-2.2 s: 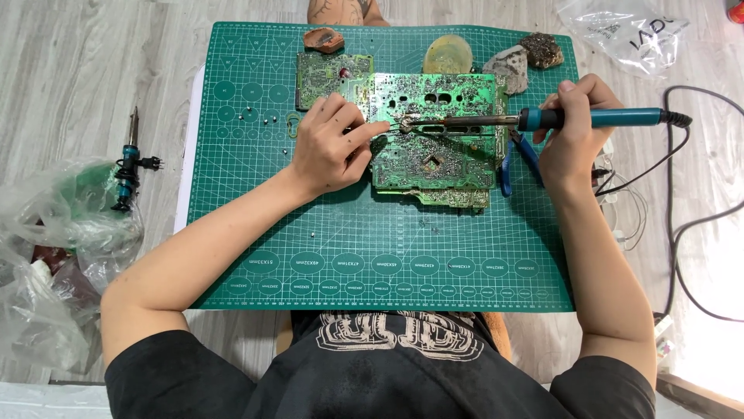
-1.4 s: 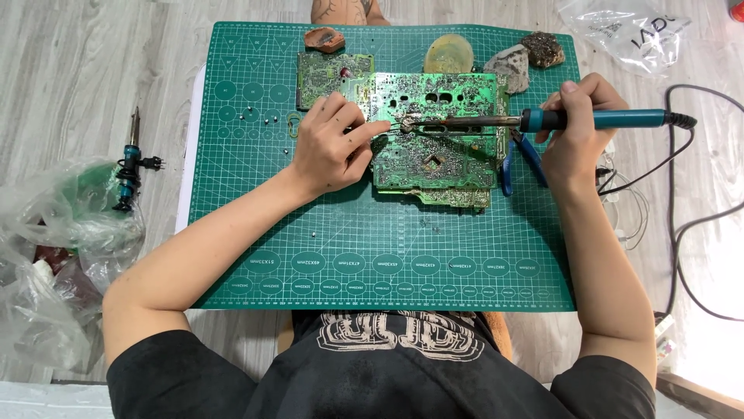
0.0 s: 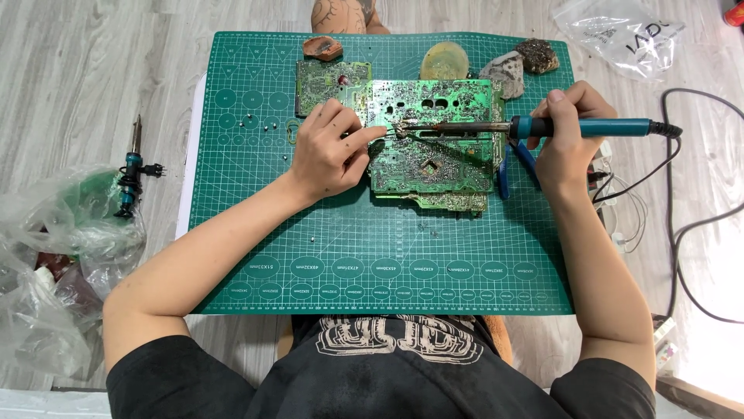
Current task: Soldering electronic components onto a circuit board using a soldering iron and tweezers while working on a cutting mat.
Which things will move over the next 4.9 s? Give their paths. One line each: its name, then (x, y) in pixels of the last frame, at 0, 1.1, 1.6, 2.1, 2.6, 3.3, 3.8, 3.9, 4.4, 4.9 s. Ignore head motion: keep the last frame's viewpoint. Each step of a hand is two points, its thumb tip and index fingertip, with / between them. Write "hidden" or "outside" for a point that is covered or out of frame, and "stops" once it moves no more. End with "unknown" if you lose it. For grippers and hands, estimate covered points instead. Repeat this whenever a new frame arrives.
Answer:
left hand: (361, 140)/(382, 132) (370, 140)/(380, 129) (369, 135)/(381, 129) (366, 128)/(381, 112) (365, 137)/(383, 129) stops
right hand: (553, 96)/(554, 118) (564, 94)/(563, 118) (564, 91)/(565, 116) (567, 89)/(564, 114) (567, 88)/(563, 112) (567, 87)/(566, 112) (555, 88)/(554, 113) (555, 89)/(556, 112) (562, 87)/(561, 112) (568, 86)/(567, 111)

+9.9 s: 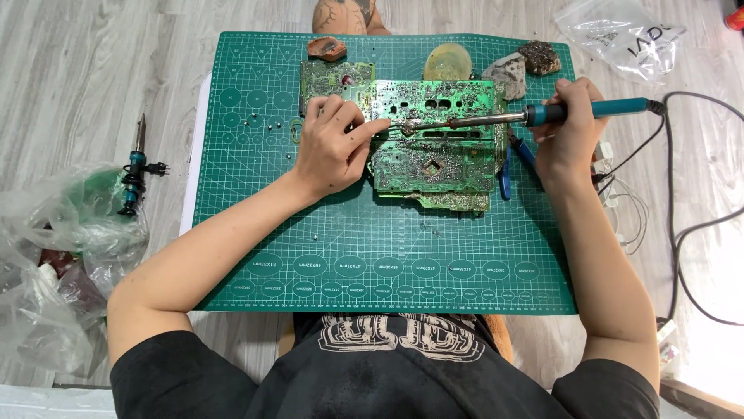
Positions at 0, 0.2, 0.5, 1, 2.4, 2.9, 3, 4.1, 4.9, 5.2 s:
right hand: (567, 83)/(566, 103) (560, 84)/(564, 108) (564, 84)/(565, 106) (565, 83)/(564, 102) (562, 82)/(563, 104) (562, 83)/(562, 105) (561, 84)/(562, 106) (558, 85)/(554, 112) stops

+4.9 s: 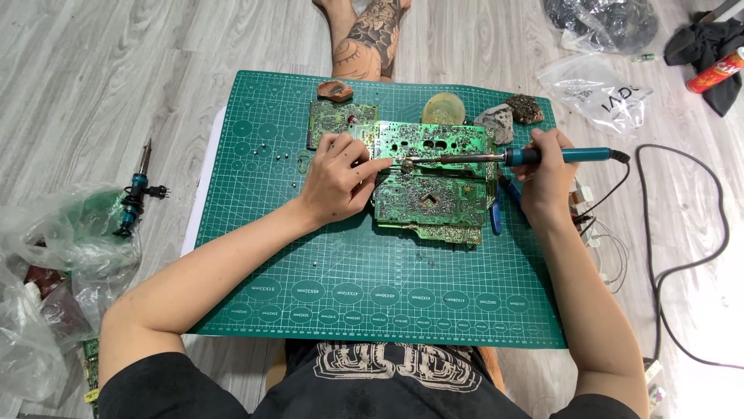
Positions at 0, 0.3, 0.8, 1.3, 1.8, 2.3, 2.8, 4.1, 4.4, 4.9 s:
teal-handled soldering iron: (517, 157) (521, 159) (517, 158) (525, 158) (518, 162) (517, 155) (526, 155) (523, 156) (534, 161) (517, 161)
right hand: (540, 129)/(535, 151) (543, 129)/(538, 151) (540, 129)/(536, 152) (547, 128)/(543, 151) (540, 129)/(536, 152) (538, 127)/(535, 151) (553, 125)/(547, 151) (552, 126)/(546, 153) (563, 121)/(559, 148) (542, 128)/(539, 152)

